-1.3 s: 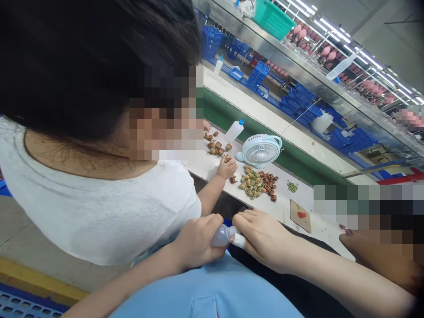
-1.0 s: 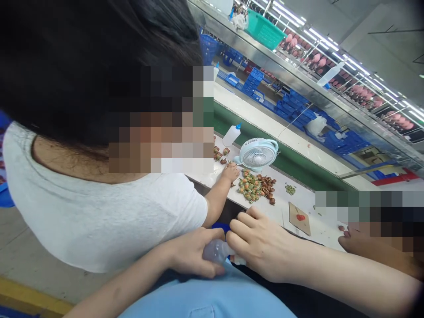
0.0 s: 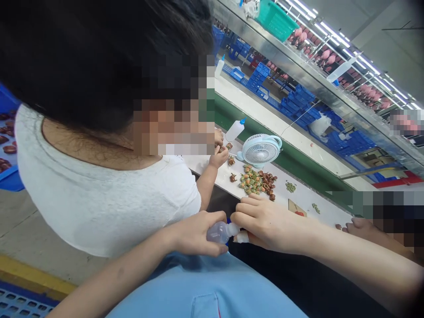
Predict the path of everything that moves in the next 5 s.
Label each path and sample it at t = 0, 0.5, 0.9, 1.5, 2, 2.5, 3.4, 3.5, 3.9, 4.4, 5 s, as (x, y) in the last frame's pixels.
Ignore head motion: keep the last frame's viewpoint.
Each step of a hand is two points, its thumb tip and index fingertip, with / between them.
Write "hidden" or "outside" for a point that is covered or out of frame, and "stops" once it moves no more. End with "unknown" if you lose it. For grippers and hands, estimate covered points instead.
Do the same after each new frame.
small translucent squeeze bottle with white nozzle: (221, 232) (223, 223) (232, 227) (232, 232) (233, 224) (236, 225) (242, 203) (243, 202) (252, 205) (251, 206) (251, 210)
left hand: (225, 251)/(223, 236) (231, 239)/(224, 225) (234, 238)/(229, 226) (240, 250)/(232, 233) (240, 240)/(234, 227) (249, 246)/(246, 230) (247, 214)/(240, 205) (248, 213)/(241, 204) (262, 220)/(261, 206) unknown
right hand: (232, 234)/(242, 229) (239, 236)/(238, 214) (242, 228)/(252, 227) (247, 247)/(252, 232) (248, 228)/(253, 224) (246, 224)/(253, 223) (259, 197)/(253, 198) (260, 197)/(252, 197) (274, 199)/(260, 200) (267, 204)/(263, 202) (267, 214)/(258, 200)

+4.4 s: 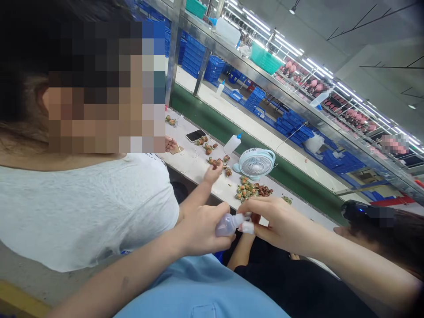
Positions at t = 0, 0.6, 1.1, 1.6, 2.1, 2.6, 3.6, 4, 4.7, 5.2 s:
small translucent squeeze bottle with white nozzle: (227, 224) (225, 230) (223, 248) (213, 272) (210, 251) (211, 254) (207, 282) (213, 272) (210, 282) (214, 270)
right hand: (246, 223)/(241, 220) (242, 235)/(232, 217) (251, 244)/(237, 244) (236, 275)/(224, 272) (230, 252)/(222, 244) (228, 249)/(225, 247) (218, 305)/(234, 277) (222, 293)/(237, 279) (223, 309)/(236, 280) (220, 269)/(244, 283)

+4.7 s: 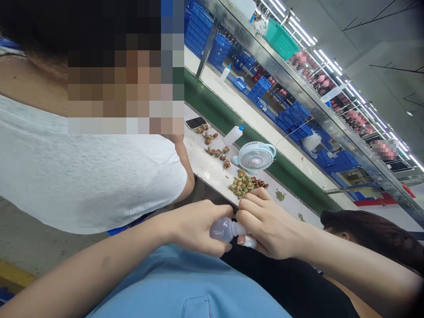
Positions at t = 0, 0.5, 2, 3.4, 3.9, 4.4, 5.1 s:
small translucent squeeze bottle with white nozzle: (224, 230) (226, 224) (223, 221) (228, 233) (228, 214) (228, 197) (229, 189)
left hand: (227, 246)/(224, 233) (224, 229)/(220, 221) (231, 239)/(224, 226) (237, 263)/(234, 250) unknown
right hand: (240, 240)/(245, 231) (236, 216)/(250, 234) (241, 222)/(243, 222) (242, 237)/(255, 230) (214, 184)/(232, 188) (229, 185)/(241, 189) (283, 138)/(247, 164)

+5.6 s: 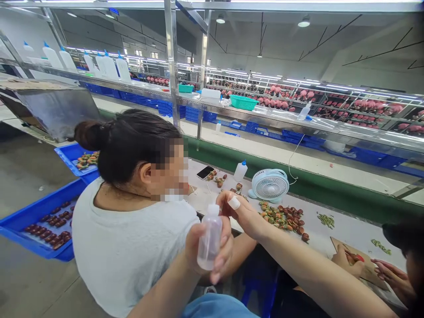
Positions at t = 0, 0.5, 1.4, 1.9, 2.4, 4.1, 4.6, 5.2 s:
small translucent squeeze bottle with white nozzle: (209, 238) (226, 215) (234, 260) (231, 230) (239, 214) hidden hidden hidden
left hand: (207, 223)/(221, 242) (229, 215)/(221, 213) (245, 291)/(239, 274) (244, 235)/(242, 233) (253, 220)/(244, 213) unknown
right hand: (228, 194)/(219, 209) (242, 200)/(233, 209) (236, 258)/(247, 249) (232, 212)/(241, 220) (259, 182)/(256, 205) unknown

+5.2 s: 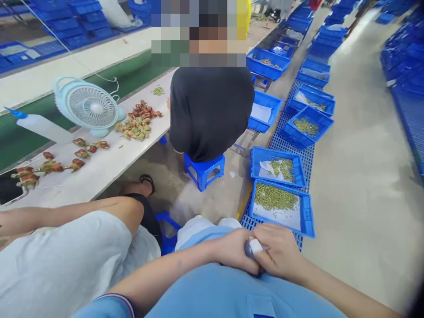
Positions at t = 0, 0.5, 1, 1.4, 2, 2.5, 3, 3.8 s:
small translucent squeeze bottle with white nozzle: (250, 248) (221, 223) (215, 206) (184, 187) (198, 196) (209, 196) (218, 169) (213, 180)
left hand: (257, 270)/(255, 260) (227, 238)/(230, 234) (225, 214)/(222, 207) (195, 189)/(201, 177) (221, 227)/(208, 190) (216, 206)/(220, 183) (238, 182)/(217, 156) unknown
right hand: (255, 240)/(260, 249) (223, 215)/(230, 226) (221, 196)/(228, 207) (318, 218)/(288, 227) outside unknown

